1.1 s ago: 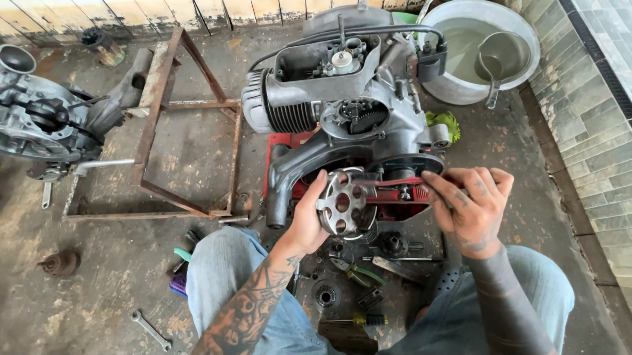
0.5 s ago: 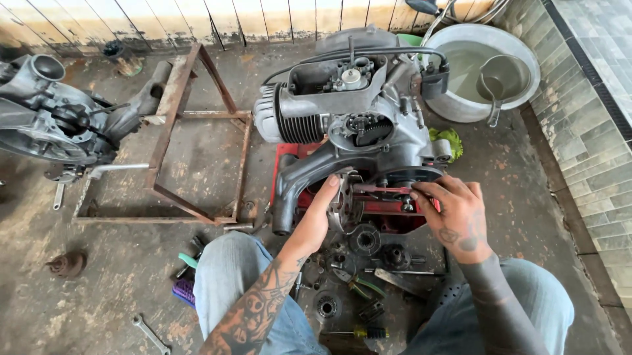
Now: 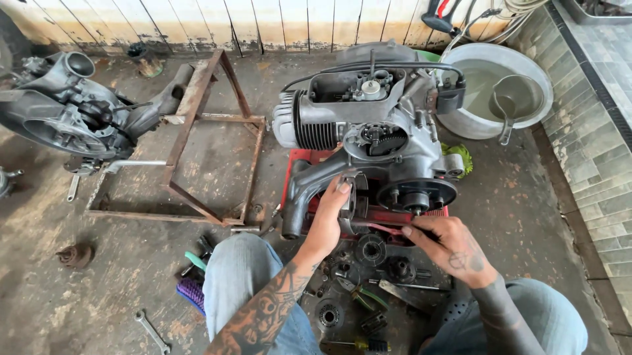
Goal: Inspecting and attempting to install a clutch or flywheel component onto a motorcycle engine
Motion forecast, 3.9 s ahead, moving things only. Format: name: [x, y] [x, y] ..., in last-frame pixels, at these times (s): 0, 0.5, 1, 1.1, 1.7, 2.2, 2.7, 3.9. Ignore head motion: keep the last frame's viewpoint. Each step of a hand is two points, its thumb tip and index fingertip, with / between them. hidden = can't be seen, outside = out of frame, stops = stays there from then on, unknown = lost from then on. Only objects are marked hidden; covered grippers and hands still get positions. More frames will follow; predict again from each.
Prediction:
round metal clutch basket: [354, 204] [356, 203] [349, 235] [351, 237] [354, 224] [350, 216] [355, 221] [361, 230]
red-handled brush: [385, 229] [389, 222] [362, 237] [365, 239] [369, 236] [394, 233] [394, 238] [406, 218]
left hand: [348, 182]/[358, 165] [356, 205]/[355, 165] [325, 211]/[350, 206] [323, 206]/[353, 204] [337, 200]/[350, 197] [328, 192]/[346, 190] [344, 204]/[355, 184] [356, 207]/[365, 199]
right hand: [410, 230]/[408, 231] [410, 233]/[410, 234] [381, 248]/[380, 252] [382, 246]/[381, 249] [388, 246]/[383, 247] [417, 236]/[419, 229] [420, 238]/[421, 232] [426, 222]/[428, 214]

